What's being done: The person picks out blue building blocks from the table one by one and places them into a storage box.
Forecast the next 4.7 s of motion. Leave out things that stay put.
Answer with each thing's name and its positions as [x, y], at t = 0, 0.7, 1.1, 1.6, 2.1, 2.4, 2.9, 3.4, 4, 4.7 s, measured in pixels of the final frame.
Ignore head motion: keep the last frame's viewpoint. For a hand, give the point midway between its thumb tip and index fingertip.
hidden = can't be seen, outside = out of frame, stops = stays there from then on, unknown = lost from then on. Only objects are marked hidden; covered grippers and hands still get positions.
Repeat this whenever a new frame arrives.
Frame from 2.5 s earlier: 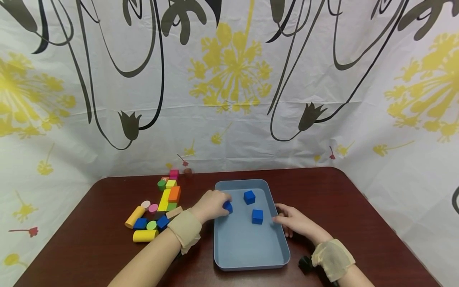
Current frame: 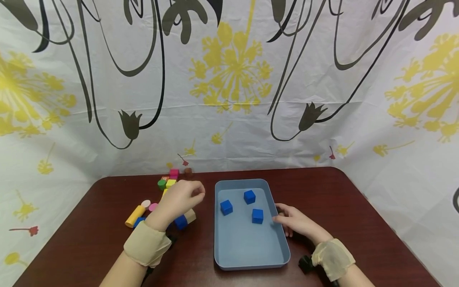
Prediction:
blue cube block: [181, 222] [181, 222] [181, 222] [181, 221] [181, 219] [182, 219] [182, 219] [183, 219] [190, 206] [208, 186]
left hand: [208, 196] [192, 206] [185, 215] [186, 219] [189, 220] [189, 222] [188, 223] [190, 221] [197, 208] [215, 186]

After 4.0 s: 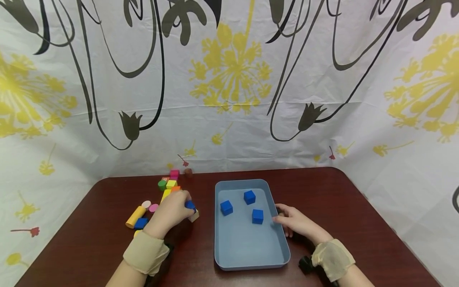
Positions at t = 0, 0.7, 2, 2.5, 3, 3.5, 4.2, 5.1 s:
blue cube block: [190, 206] [207, 186] [225, 179] [230, 183] [232, 188] [233, 191] stops
left hand: [197, 208] [214, 187] [231, 179] [236, 183] [237, 189] [237, 193] [238, 194] [239, 186]

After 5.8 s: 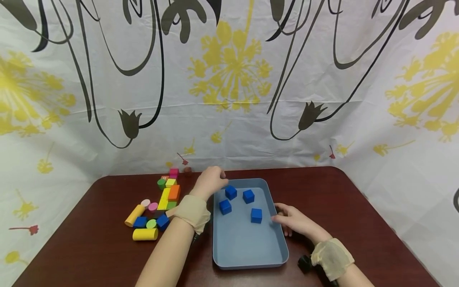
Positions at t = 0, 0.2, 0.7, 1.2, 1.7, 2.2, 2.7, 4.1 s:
left hand: [230, 181] [224, 182] [212, 185] [198, 190] [177, 200] [170, 208] [171, 219] [171, 223]

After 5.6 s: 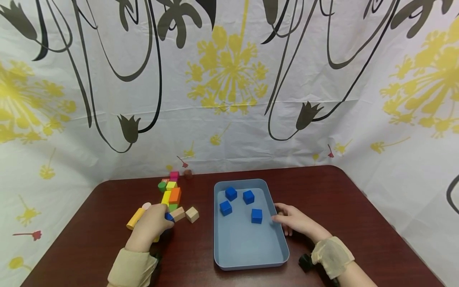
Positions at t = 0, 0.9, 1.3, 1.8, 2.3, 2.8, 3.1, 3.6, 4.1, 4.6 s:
blue cube block: [169, 218] [184, 204] [197, 196] [218, 191] [234, 191] [239, 199] [240, 203] [242, 208] stops
left hand: [174, 221] [192, 206] [205, 197] [227, 194] [239, 195] [244, 201] [245, 204] [247, 209] stops

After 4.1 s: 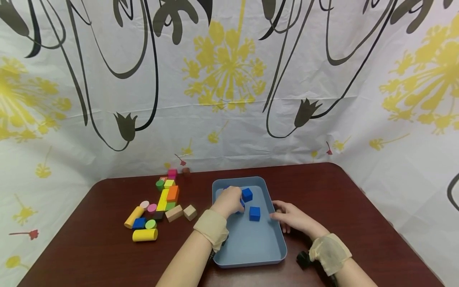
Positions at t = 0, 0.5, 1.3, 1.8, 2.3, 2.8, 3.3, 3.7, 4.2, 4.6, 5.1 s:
left hand: [246, 207] [246, 208] [247, 208] [244, 198] [236, 191] [222, 188] [208, 187] [196, 189] [176, 196] [159, 206] [152, 214]

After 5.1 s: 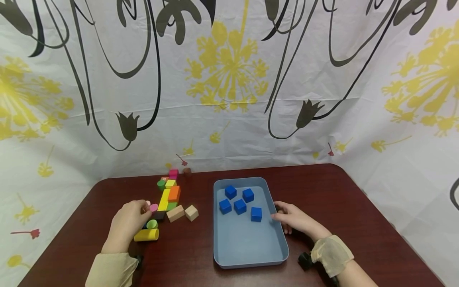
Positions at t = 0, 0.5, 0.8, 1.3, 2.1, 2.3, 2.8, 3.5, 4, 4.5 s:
blue cube block: [143, 225] [143, 225] [143, 222] [142, 222] [142, 222] [142, 222] [142, 222] [142, 222] [142, 220] [145, 214]
left hand: [153, 214] [150, 220] [150, 223] [150, 223] [149, 224] [149, 224] [148, 223] [148, 223] [148, 222] [152, 217]

